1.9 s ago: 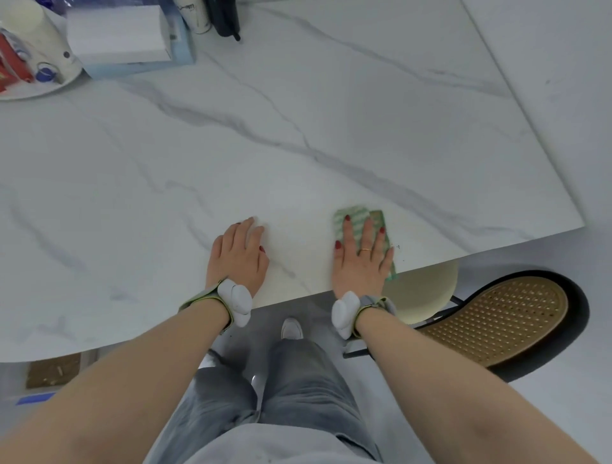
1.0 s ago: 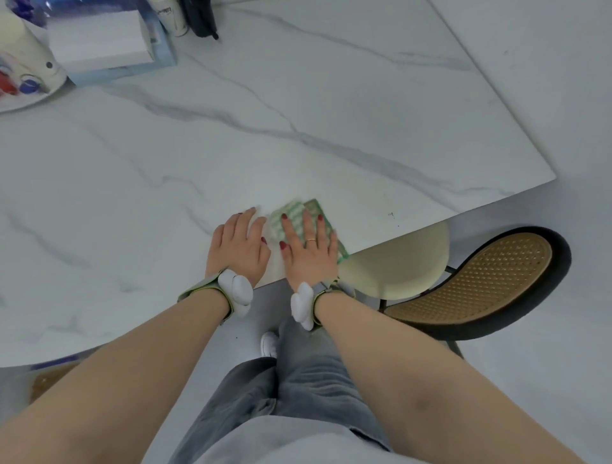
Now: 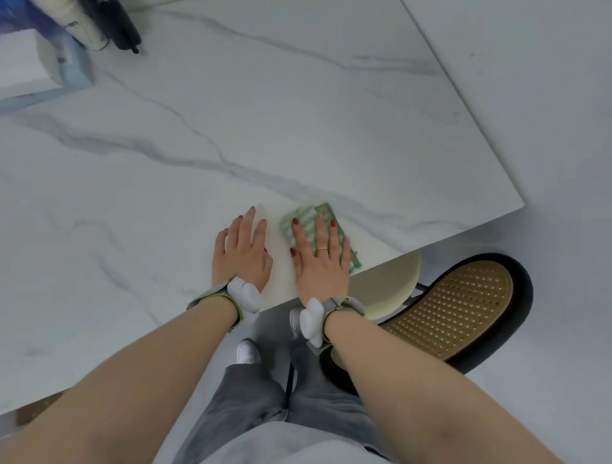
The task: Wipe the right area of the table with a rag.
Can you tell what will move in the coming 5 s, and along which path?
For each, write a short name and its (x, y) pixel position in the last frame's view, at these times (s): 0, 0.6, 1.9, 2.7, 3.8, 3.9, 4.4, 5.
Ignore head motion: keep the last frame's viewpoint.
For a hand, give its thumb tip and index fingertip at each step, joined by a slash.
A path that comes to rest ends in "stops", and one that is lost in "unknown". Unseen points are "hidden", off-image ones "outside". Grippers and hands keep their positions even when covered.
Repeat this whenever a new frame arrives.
green and white striped rag: (318, 234) (345, 230) (501, 186) (437, 233) (361, 223) (361, 227) (363, 238) (355, 242)
left hand: (259, 250)/(256, 227) (282, 242)/(278, 221) (387, 210)/(382, 195) (348, 215)/(339, 206) (262, 248)/(255, 236) (253, 256)/(245, 244) (244, 276)/(237, 266) (208, 295)/(203, 281)
right hand: (297, 249)/(302, 222) (325, 246)/(327, 218) (488, 191)/(495, 174) (428, 210)/(430, 211) (343, 243)/(330, 201) (346, 246)/(346, 214) (333, 257)/(321, 237) (335, 260)/(337, 235)

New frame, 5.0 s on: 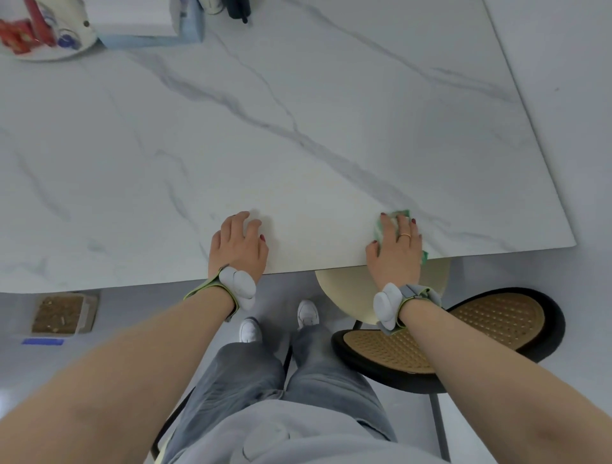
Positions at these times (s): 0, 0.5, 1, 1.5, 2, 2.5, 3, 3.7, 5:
green and white striped rag: (400, 233) (261, 249) (278, 250) (199, 243) (149, 243) (226, 216) (114, 238) (151, 259) (80, 267)
left hand: (256, 241)/(253, 229) (196, 256)/(195, 243) (130, 267)/(135, 255) (104, 270)/(111, 257) (79, 281)/(79, 270) (83, 266)/(87, 257) (61, 288)/(47, 266) (29, 260)/(40, 237) outside
right hand: (377, 244)/(383, 224) (233, 268)/(242, 249) (249, 255)/(267, 233) (170, 261)/(184, 235) (125, 269)/(130, 245) (201, 228)/(210, 209) (107, 262)/(85, 245) (124, 273)/(141, 248) (49, 267)/(82, 250)

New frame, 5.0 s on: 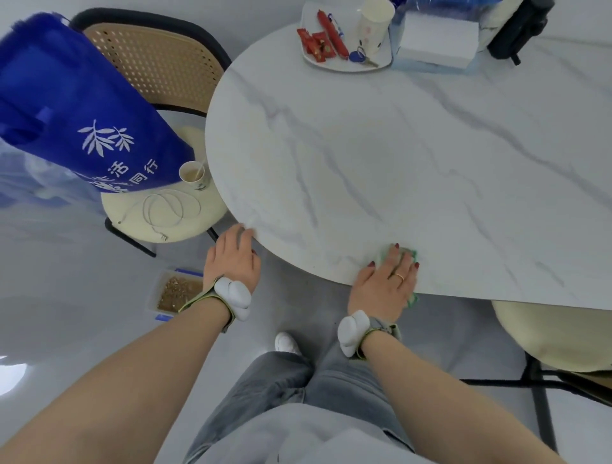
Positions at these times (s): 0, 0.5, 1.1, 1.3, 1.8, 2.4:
green and white striped rag: (399, 270) (253, 219) (265, 221) (335, 186) (475, 114) (495, 67)
left hand: (250, 252)/(249, 236) (185, 266)/(181, 247) (225, 215)/(223, 200) (285, 196)/(287, 182) (434, 120)/(431, 111) (476, 92)/(477, 78)
right hand: (371, 265)/(386, 253) (239, 242)/(236, 219) (277, 230)/(259, 204) (338, 196)/(331, 166) (479, 122)/(481, 113) (489, 71)/(495, 64)

